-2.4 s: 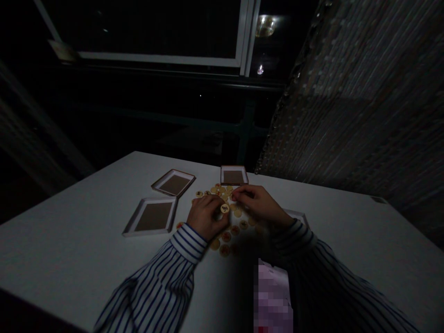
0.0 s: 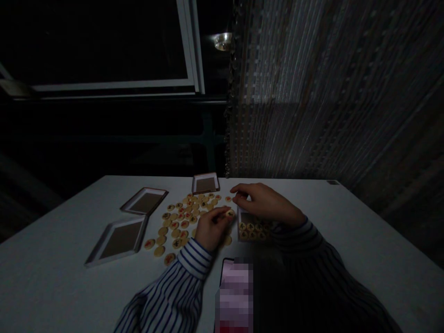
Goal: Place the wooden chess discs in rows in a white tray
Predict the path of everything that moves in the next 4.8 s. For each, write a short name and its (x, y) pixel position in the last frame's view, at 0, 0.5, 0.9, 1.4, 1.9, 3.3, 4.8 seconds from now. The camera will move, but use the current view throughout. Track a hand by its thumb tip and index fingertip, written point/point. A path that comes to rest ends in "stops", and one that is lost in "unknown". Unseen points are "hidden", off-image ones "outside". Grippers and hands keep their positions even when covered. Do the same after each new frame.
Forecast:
wooden chess disc with black character: (230, 214) (231, 216) (231, 216) (233, 216) (234, 215) (244, 208) (251, 214)
left hand: (232, 217)/(231, 210) (233, 218)/(233, 213) (235, 219)/(230, 217) (238, 221)/(234, 217) (234, 218)/(232, 215) (239, 233)/(241, 228) (241, 235)/(240, 235)
right hand: (236, 200)/(229, 193) (242, 206)/(237, 205) (240, 211)/(235, 210) (240, 215)/(235, 215) (240, 214)/(233, 213) (246, 212)/(244, 208) (253, 215)/(253, 214)

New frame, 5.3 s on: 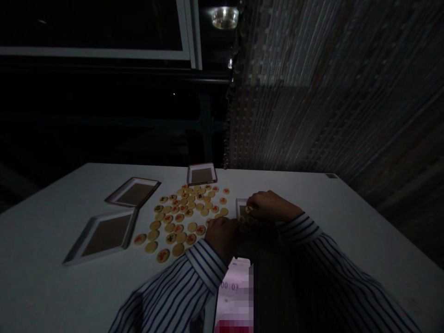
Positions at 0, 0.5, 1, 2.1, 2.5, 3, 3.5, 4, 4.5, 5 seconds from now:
left hand: (242, 229)/(241, 230) (242, 229)/(240, 230) (242, 229)/(240, 230) (240, 228)/(240, 226) (225, 213)/(226, 210) (199, 180)/(199, 177) (198, 198)/(199, 197) stops
right hand: (252, 211)/(250, 209) (252, 211)/(250, 211) (254, 212)/(249, 213) (258, 198)/(256, 200) (260, 195)/(255, 195) (258, 190)/(253, 190) (228, 187)/(225, 186) (230, 191)/(226, 190) stops

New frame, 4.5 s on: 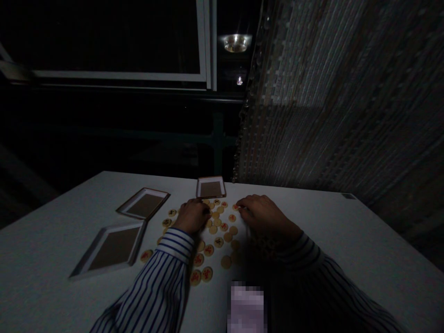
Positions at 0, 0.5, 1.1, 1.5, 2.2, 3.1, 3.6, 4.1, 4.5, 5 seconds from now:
wooden chess disc with dark character: hidden hidden (213, 201) (220, 198) (234, 201) (244, 205) (247, 209) (249, 213) (251, 212) (255, 215)
left hand: (209, 215)/(209, 212) (209, 215)/(209, 212) (215, 204)/(214, 201) (221, 201)/(222, 198) (235, 206)/(235, 197) (248, 211)/(245, 204) (250, 211)/(248, 211) (248, 208)/(250, 212) (249, 208)/(250, 208) (244, 217)/(247, 213)
right hand: (241, 209)/(237, 206) (241, 210)/(236, 207) (242, 208)/(238, 205) (243, 207)/(239, 204) (248, 206)/(240, 202) (250, 207)/(245, 205) (252, 211)/(247, 210) (255, 213)/(248, 209) (250, 218)/(248, 207) (255, 218)/(253, 213)

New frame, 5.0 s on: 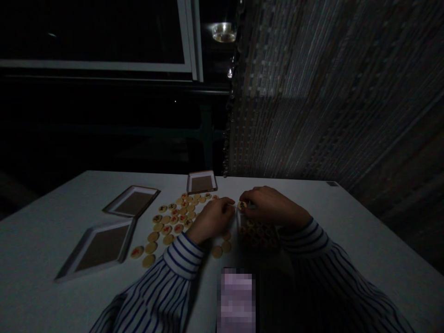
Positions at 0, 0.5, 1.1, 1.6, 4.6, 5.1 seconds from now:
left hand: (233, 208)/(236, 205) (230, 225)/(234, 226) (228, 225)/(234, 223) (227, 223)/(233, 221) (197, 217)/(201, 217) (195, 204)/(200, 199)
right hand: (243, 208)/(242, 204) (246, 214)/(246, 213) (245, 220)/(245, 218) (246, 219)/(245, 219) (229, 205)/(229, 206) (209, 187)/(205, 184)

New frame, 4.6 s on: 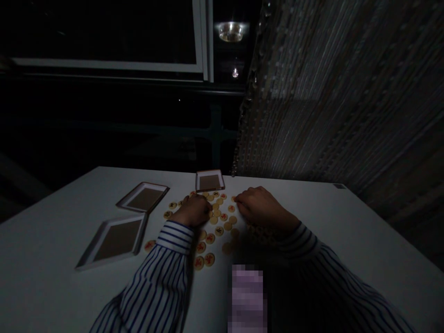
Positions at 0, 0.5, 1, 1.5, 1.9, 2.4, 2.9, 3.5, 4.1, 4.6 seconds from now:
wooden chess disc with red character: hidden (208, 198) (200, 204) (200, 201) (205, 204) (207, 210) (207, 217) stops
left hand: (206, 215)/(210, 215) (206, 201)/(210, 197) (200, 207)/(201, 201) (198, 203)/(203, 201) (199, 204)/(202, 204) (189, 202)/(193, 202) (191, 204)/(195, 205) (196, 208)/(198, 207) (197, 208)/(200, 209) (199, 210)/(202, 207)
right hand: (240, 204)/(239, 205) (221, 185)/(217, 183) (215, 195)/(209, 192) (208, 205)/(201, 199) (204, 209)/(200, 200) (206, 213)/(206, 209) (207, 219)/(208, 216) (216, 208)/(220, 207) (216, 211)/(220, 210) (216, 206)/(217, 204)

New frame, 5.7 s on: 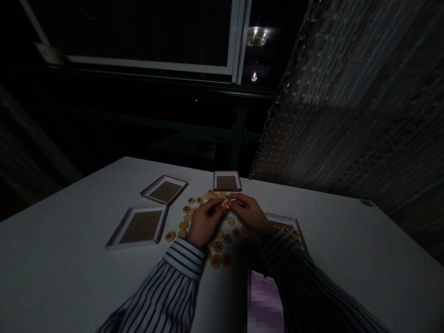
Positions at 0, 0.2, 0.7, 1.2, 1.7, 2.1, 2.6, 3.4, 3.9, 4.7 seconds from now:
wooden chess disc with red character: (226, 203) (224, 203) (241, 199) (242, 209) hidden hidden hidden hidden hidden hidden
wooden chess disc with black character: hidden hidden (232, 206) (232, 206) (232, 206) (232, 207) (229, 200) (222, 204) (219, 205) (216, 200)
left hand: (225, 208)/(225, 201) (223, 206)/(224, 200) (220, 204)/(221, 200) (218, 204)/(219, 201) (216, 207)/(218, 203) (215, 207)/(217, 202) (217, 209)/(219, 201) (222, 208)/(223, 199) (223, 207)/(221, 200) (218, 200)/(216, 196)
right hand: (228, 203)/(224, 199) (227, 207)/(222, 198) (241, 202)/(241, 197) (242, 211)/(244, 209) (232, 208)/(232, 206) (231, 210)/(231, 206) (229, 202)/(228, 199) (225, 203)/(218, 206) (225, 203)/(218, 205) (230, 196)/(224, 199)

